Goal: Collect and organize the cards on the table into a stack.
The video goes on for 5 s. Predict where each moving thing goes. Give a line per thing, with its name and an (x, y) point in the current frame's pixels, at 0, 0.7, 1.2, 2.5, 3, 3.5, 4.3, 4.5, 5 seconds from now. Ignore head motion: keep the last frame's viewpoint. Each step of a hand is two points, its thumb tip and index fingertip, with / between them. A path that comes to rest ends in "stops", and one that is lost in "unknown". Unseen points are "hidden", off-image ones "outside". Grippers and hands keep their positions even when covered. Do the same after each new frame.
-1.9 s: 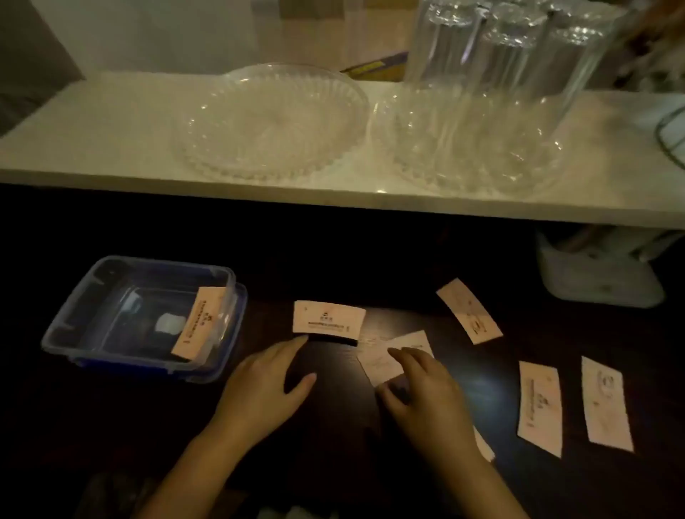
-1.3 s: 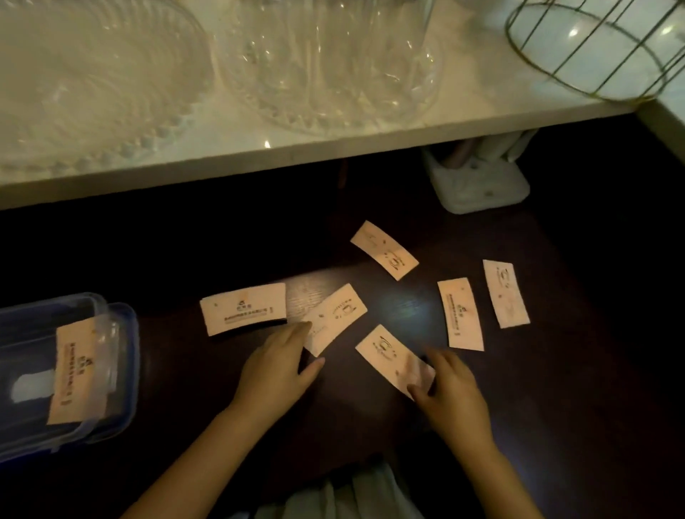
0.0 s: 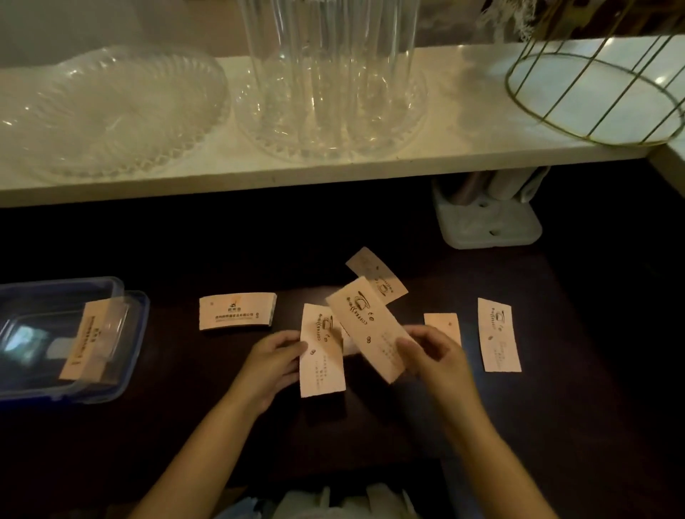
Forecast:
pale pink printed card: (322, 350) (302, 312) (342, 322) (282, 342) (274, 331) (273, 314) hidden hidden hidden
pale pink printed card: (370, 329) (335, 329) (345, 349) (290, 306) (283, 296) (302, 276) (342, 285) (348, 291) (377, 298)
pale pink printed card: (377, 274) (377, 274) (377, 274) (367, 269) (363, 298) (336, 314) (329, 327) (332, 330) hidden
pale pink printed card: (443, 330) (443, 330) (443, 330) (443, 330) (443, 330) (443, 330) (439, 336) (440, 339) (358, 339)
left hand: (307, 343)/(310, 331) (310, 321)/(309, 302) (283, 300)/(321, 327) (253, 352)/(258, 345) (248, 341)/(250, 333) (272, 324)/(276, 313) (306, 332)/(307, 319) (310, 332)/(311, 319) (333, 338)/(332, 322)
right hand: (399, 341)/(394, 337) (352, 350)/(357, 353) (377, 336)/(376, 321) (366, 287)/(380, 273) (386, 314)/(381, 299) (325, 327)/(332, 320) (424, 359)/(458, 340) (436, 366)/(459, 342) (387, 370)/(378, 330)

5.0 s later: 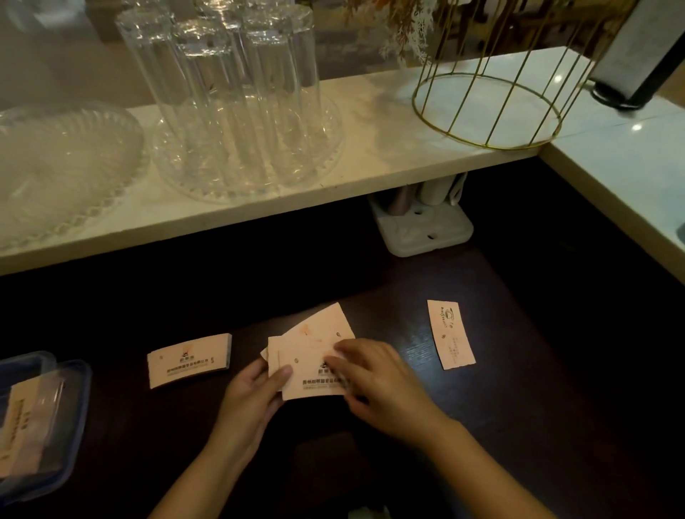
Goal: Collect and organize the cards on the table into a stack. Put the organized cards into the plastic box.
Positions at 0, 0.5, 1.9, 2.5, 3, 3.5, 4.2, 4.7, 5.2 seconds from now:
pale pink printed card: (320, 324) (291, 325) (263, 325) hidden hidden hidden hidden hidden hidden
pale pink printed card: (310, 367) (300, 369) (247, 357) hidden hidden hidden hidden hidden hidden
pale pink printed card: (451, 334) (446, 333) (287, 371) (276, 408) hidden hidden (193, 359) (190, 361) hidden
left hand: (288, 370)/(285, 354) (267, 375)/(263, 358) (232, 387)/(232, 366) (245, 399)/(255, 385) (250, 391)/(264, 385) (262, 396)/(274, 387) (154, 374)/(148, 363) (157, 370)/(153, 360) (139, 364)/(158, 362)
right hand: (346, 391)/(331, 353) (430, 362)/(465, 328) (329, 352)/(327, 351) (300, 409)/(297, 336) (306, 406)/(292, 374) (323, 404)/(310, 364) (219, 344)/(238, 320) (214, 348)/(236, 329) (213, 381)/(212, 341)

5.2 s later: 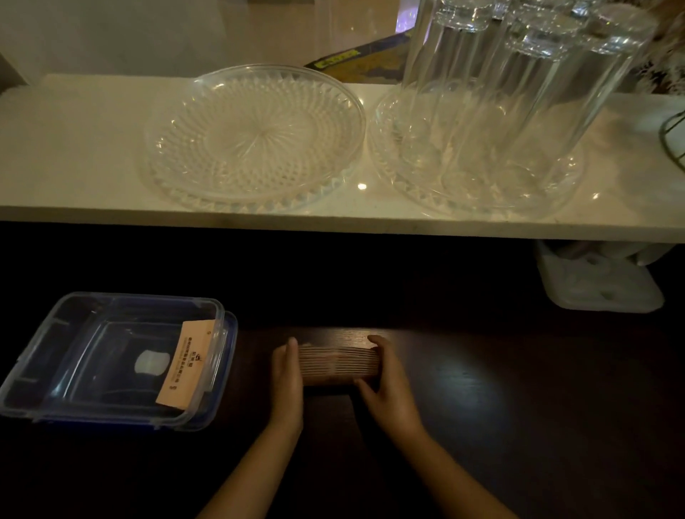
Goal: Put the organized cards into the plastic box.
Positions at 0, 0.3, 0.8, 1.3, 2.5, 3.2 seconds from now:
pale pink printed card: hidden hidden hidden (341, 371) (107, 364) (162, 361)
stack of pale pink cards: (338, 364) (357, 384) (351, 384) (343, 374) (103, 366) (156, 363)
stack of peach printed cards: (187, 364) (187, 364) (187, 364) (187, 364) (195, 365) (222, 357)
left hand: (294, 341)/(306, 343) (322, 362)/(334, 349) (322, 359)/(326, 344) (340, 380)/(335, 367) (97, 362)/(97, 356) (156, 354)/(161, 349)
right hand: (355, 381)/(363, 340) (378, 404)/(387, 356) (368, 398)/(378, 363) (362, 389)/(357, 383) (175, 374)/(187, 333) (187, 375)/(189, 337)

